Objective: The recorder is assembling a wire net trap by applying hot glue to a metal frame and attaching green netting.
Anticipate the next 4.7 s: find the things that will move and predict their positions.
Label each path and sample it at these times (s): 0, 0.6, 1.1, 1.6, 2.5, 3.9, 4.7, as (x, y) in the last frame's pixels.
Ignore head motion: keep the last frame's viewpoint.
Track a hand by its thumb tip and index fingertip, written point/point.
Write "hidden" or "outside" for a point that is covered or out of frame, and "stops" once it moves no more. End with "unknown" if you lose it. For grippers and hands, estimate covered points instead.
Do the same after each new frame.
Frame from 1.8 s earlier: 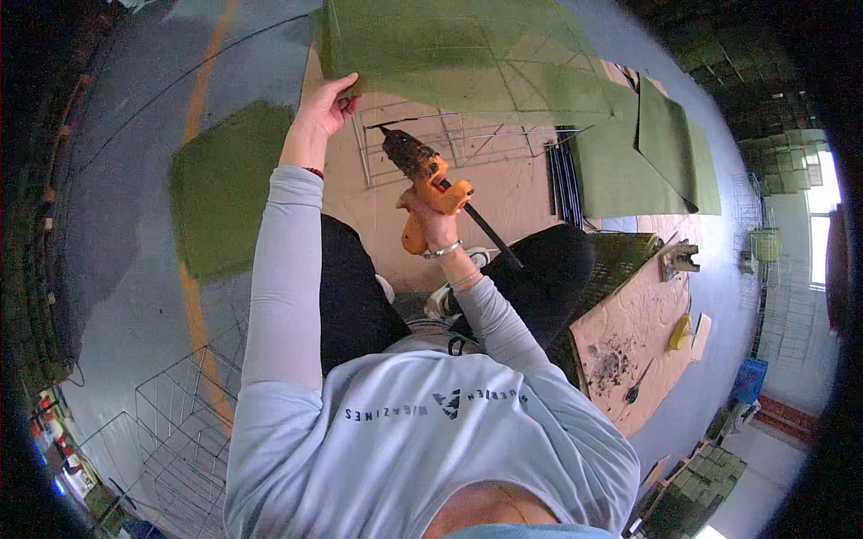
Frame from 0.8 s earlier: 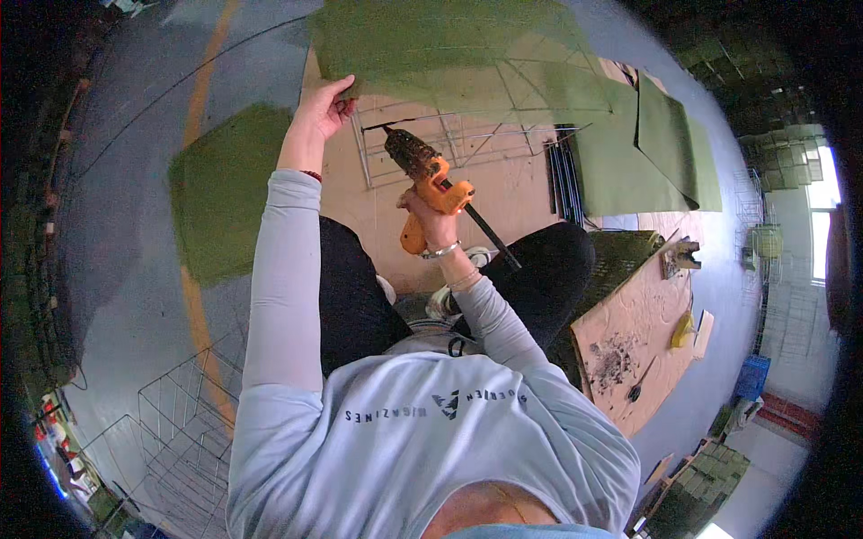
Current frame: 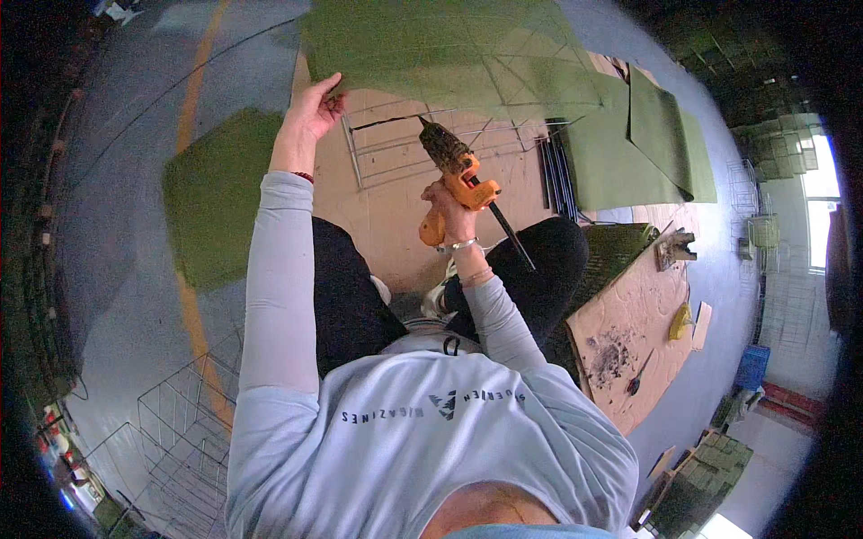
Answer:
orange hot glue gun: (460, 168) (444, 170) (470, 165) (493, 160) (520, 150) (511, 157) hidden
left hand: (337, 76)/(335, 80) (333, 74)/(330, 79) (330, 74)/(328, 79) (325, 70)/(325, 75) (328, 56)/(335, 52) (326, 59)/(331, 60) (324, 62)/(329, 64)
right hand: (436, 188)/(441, 184) (421, 192)/(426, 184) (449, 182)/(453, 175) (467, 171)/(471, 167) (495, 158)/(498, 155) (489, 166)/(494, 161) unknown

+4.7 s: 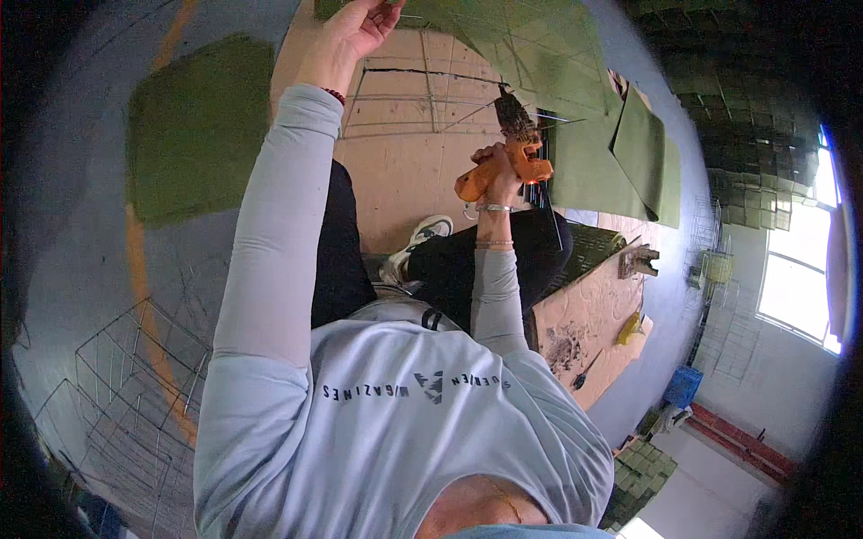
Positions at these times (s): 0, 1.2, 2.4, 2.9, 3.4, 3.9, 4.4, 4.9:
orange hot glue gun: hidden (512, 141) (504, 138) (501, 139) (505, 140) (485, 141) stops

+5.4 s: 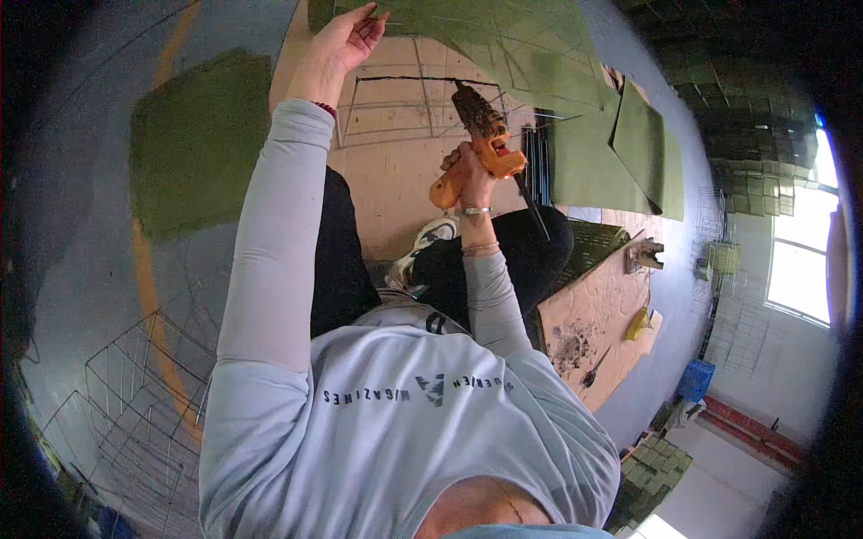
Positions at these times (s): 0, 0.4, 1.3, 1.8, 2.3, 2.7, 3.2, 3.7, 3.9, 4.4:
orange hot glue gun: (489, 139) (474, 138) (452, 136) (425, 134) (411, 134) (414, 133) (411, 133) (408, 131) (413, 131) (434, 149)
right hand: (461, 148)/(464, 147) (450, 151)/(452, 152) (428, 153)/(431, 149) (402, 156)/(408, 147) (387, 158)/(393, 147) (392, 154)/(397, 146) (390, 156)/(396, 146) (386, 156)/(392, 145) (388, 152)/(392, 146) (413, 171)/(419, 162)

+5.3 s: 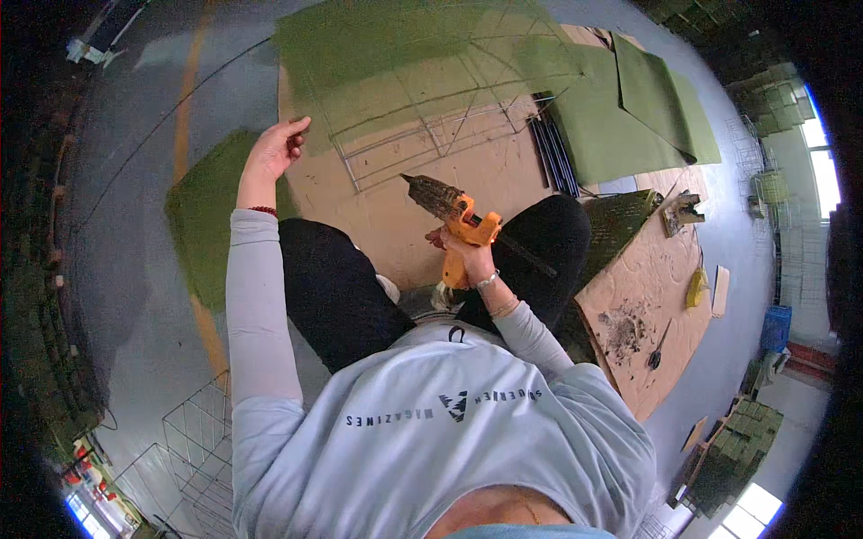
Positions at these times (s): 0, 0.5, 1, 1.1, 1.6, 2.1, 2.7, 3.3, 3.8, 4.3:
orange hot glue gun: (460, 216) (461, 214) (457, 212) (459, 212) (451, 211) (444, 176) (396, 175) (391, 171) (404, 162) (431, 152)
green netting sheet: (411, 65) (414, 62) (412, 61) (414, 60) (414, 62) (417, 59) (414, 57) (412, 56) (411, 56) (422, 47)
right hand: (444, 236)/(444, 225) (447, 235)/(447, 227) (452, 229)/(444, 222) (453, 226)/(444, 221) (449, 224)/(440, 225) (450, 184)/(431, 196) (412, 172)/(389, 182) (409, 171)/(385, 179) (424, 165)/(400, 172) (450, 157)/(426, 161)

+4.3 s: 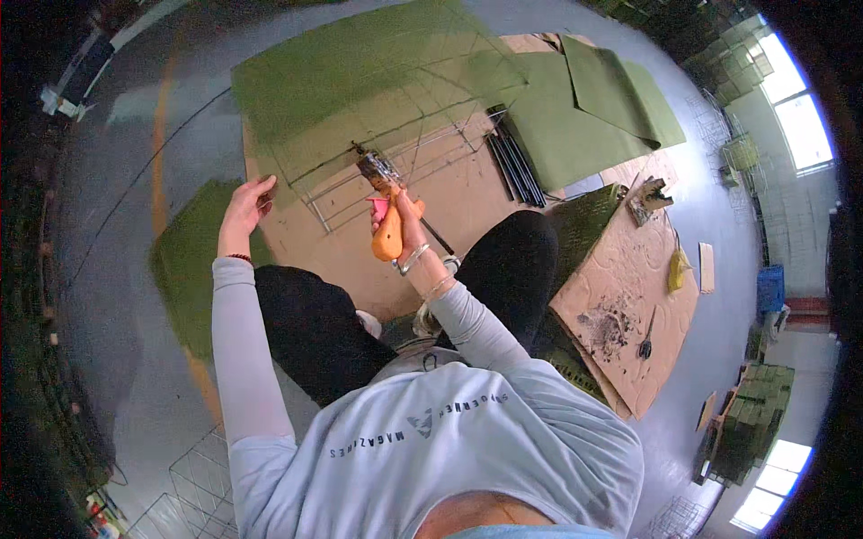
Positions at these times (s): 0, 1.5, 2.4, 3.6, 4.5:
orange hot glue gun: (387, 189) (453, 154) (348, 206) (451, 152) (348, 207)
right hand: (406, 190)/(384, 197) (465, 159)/(445, 161) (362, 204)/(345, 220) (462, 161)/(446, 160) (360, 206)/(343, 223)

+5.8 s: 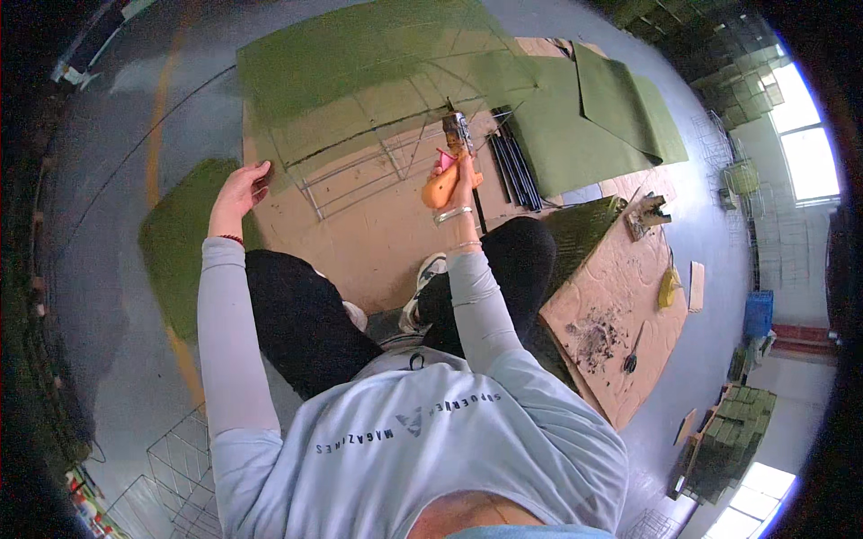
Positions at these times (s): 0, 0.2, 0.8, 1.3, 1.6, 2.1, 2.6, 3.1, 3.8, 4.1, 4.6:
orange hot glue gun: (457, 148) (480, 136) (508, 121) (531, 123) (520, 127) (475, 145) (431, 163) (366, 185) (339, 199) (386, 175) (379, 178)
green netting sheet: (374, 78) (378, 77) (380, 73) (382, 73) (384, 70) (389, 67) (383, 69) (379, 73) stops
right hand: (471, 156)/(452, 153) (493, 146)/(475, 142) (522, 126)/(509, 122) (544, 127)/(531, 122) (532, 127)/(520, 124) (486, 149)/(471, 151) (445, 167)/(426, 174) (377, 188)/(362, 201) (351, 198)/(336, 215) (399, 180)/(383, 190) (392, 183)/(378, 194)

